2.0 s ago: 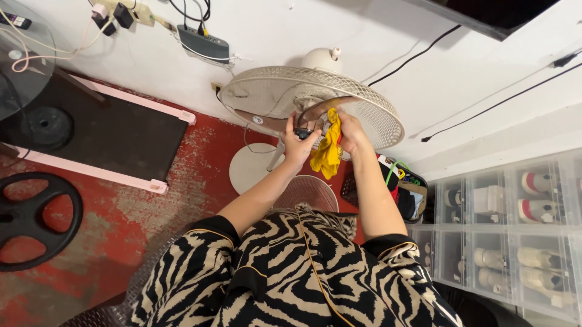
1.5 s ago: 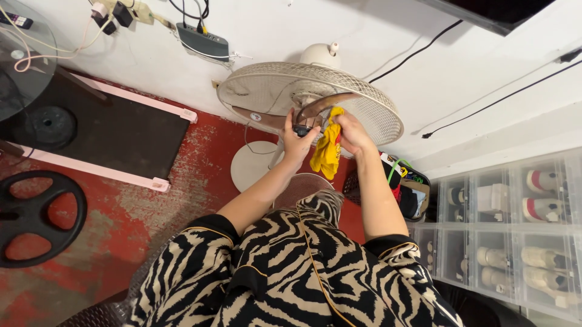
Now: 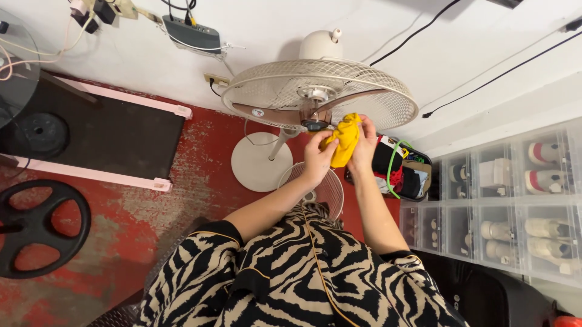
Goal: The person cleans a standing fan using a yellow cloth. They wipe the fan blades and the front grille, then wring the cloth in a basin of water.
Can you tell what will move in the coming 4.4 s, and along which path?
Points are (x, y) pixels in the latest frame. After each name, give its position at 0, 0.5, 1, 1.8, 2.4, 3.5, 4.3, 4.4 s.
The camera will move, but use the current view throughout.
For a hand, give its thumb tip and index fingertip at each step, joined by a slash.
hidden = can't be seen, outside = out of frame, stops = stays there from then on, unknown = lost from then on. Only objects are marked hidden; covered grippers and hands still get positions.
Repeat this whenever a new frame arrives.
yellow cloth: (344, 140) (349, 141) (342, 148) (331, 152) (326, 151) (359, 178) (359, 169) (363, 167)
white standing fan: (318, 91) (318, 91) (324, 105) (314, 106) (304, 104) (314, 102) (318, 99) (319, 98)
left hand: (336, 140)/(333, 133) (344, 148)/(340, 143) (320, 128)/(316, 126) (304, 128)/(299, 125) (293, 124)/(294, 125) (321, 136)/(320, 131) (320, 141)/(291, 129) (326, 138)/(291, 126)
right hand: (359, 122)/(359, 116) (350, 125)/(354, 120) (342, 114)/(340, 118) (320, 116)/(322, 128) (348, 120)/(336, 120) (410, 170)/(402, 166) (383, 144)/(395, 140) (381, 139)/(390, 134)

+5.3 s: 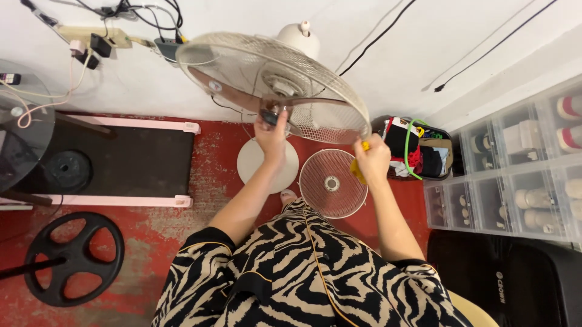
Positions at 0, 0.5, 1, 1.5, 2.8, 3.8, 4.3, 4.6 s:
yellow cloth: (358, 167) (309, 170) (265, 174) (253, 170) (155, 95) (157, 154) (156, 100) (153, 122)
white standing fan: (282, 86) (236, 83) (201, 88) (184, 91) (137, 92) (124, 97) (123, 97) (117, 102)
left hand: (284, 113)/(268, 112) (215, 97)/(224, 99) (179, 87)/(196, 90) (169, 110)/(186, 106) (155, 133)/(151, 119) (121, 142)/(121, 127) stops
right hand: (357, 137)/(361, 142) (277, 168)/(284, 173) (222, 179)/(233, 180) (212, 181)/(223, 180) (121, 39)/outside (152, 147)/(130, 139) (129, 52)/(104, 33) (113, 78)/(94, 65)

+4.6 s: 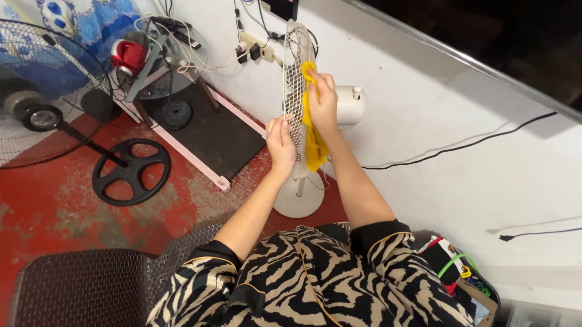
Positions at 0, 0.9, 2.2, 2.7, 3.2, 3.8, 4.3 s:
yellow cloth: (311, 123) (324, 130) (319, 137) (316, 132) (312, 154) (316, 125) (317, 130)
white standing fan: (301, 98) (313, 101) (320, 97) (323, 96) (328, 97) stops
right hand: (313, 83)/(310, 71) (339, 99)/(334, 84) (334, 102)/(335, 93) (320, 103)/(317, 93) (321, 135)/(316, 125) (325, 87)/(324, 79) (323, 117)/(320, 109)

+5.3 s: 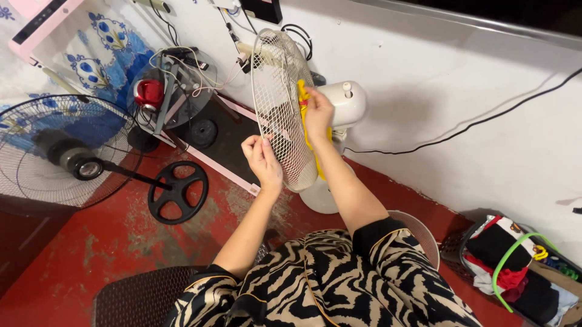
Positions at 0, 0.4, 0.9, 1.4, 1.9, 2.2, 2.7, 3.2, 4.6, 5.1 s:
yellow cloth: (306, 123) (309, 136) (322, 144) (346, 155) (358, 165) (341, 157) (269, 113) (257, 127) (311, 189) (278, 150)
white standing fan: (289, 109) (288, 110) (293, 109) (298, 115) (298, 115) (298, 115) (266, 132) (260, 139) (270, 133) (268, 136)
left hand: (265, 140)/(268, 137) (264, 139)/(269, 136) (271, 137)/(264, 131) (336, 160)/(325, 133) (351, 153)/(348, 145) (339, 164)/(343, 153) (257, 173)/(265, 163) (266, 171)/(272, 162) (262, 179)/(272, 170) (279, 182)/(282, 175)
right hand: (312, 96)/(311, 86) (309, 112)/(305, 103) (327, 126)/(328, 115) (361, 129)/(359, 117) (379, 156)/(380, 141) (342, 160)/(352, 139) (280, 121)/(264, 97) (254, 142)/(243, 131) (309, 166)/(307, 159) (275, 166)/(263, 153)

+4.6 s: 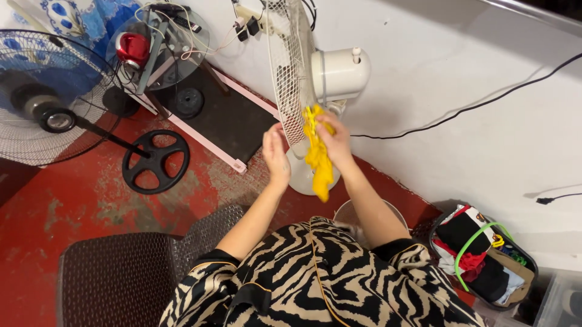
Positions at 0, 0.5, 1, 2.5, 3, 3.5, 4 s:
yellow cloth: (317, 150) (297, 102) (304, 136) (316, 148) (309, 123) (315, 138) (321, 140)
left hand: (273, 132)/(283, 126) (288, 139)/(291, 133) (280, 135)/(285, 131) (267, 136)/(281, 134) stops
right hand: (318, 127)/(317, 120) (291, 119)/(283, 102) (298, 149)/(292, 139) (321, 133)/(321, 127) (306, 107)/(304, 99) (311, 122)/(312, 115) (326, 119)/(323, 112)

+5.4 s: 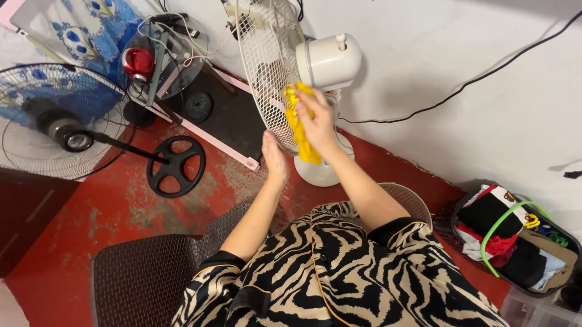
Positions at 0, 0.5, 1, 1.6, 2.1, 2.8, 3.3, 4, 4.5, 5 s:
yellow cloth: (301, 123) (307, 143) (316, 137) (312, 130) (308, 153) (313, 176) (307, 162) (322, 191) (358, 211) (400, 224)
white standing fan: (280, 69) (275, 70) (281, 71) (305, 72) (287, 75) (288, 84) (288, 86) (291, 85) (303, 101) (324, 95)
left hand: (267, 131)/(280, 130) (261, 130)/(273, 120) (263, 135)/(276, 124) (293, 135)/(301, 144) (284, 130)/(290, 146) (279, 129)/(290, 151) (283, 133)/(290, 155) (288, 136)/(298, 159) (296, 169)/(304, 185) (366, 233)/(371, 214)
right hand: (297, 106)/(297, 92) (307, 124)/(308, 115) (315, 112)/(316, 106) (297, 142)/(297, 130) (296, 161)/(295, 153) (304, 177)/(304, 171) (297, 168)/(295, 155) (338, 179)/(342, 171) (387, 196)/(373, 174) (446, 213)/(426, 186)

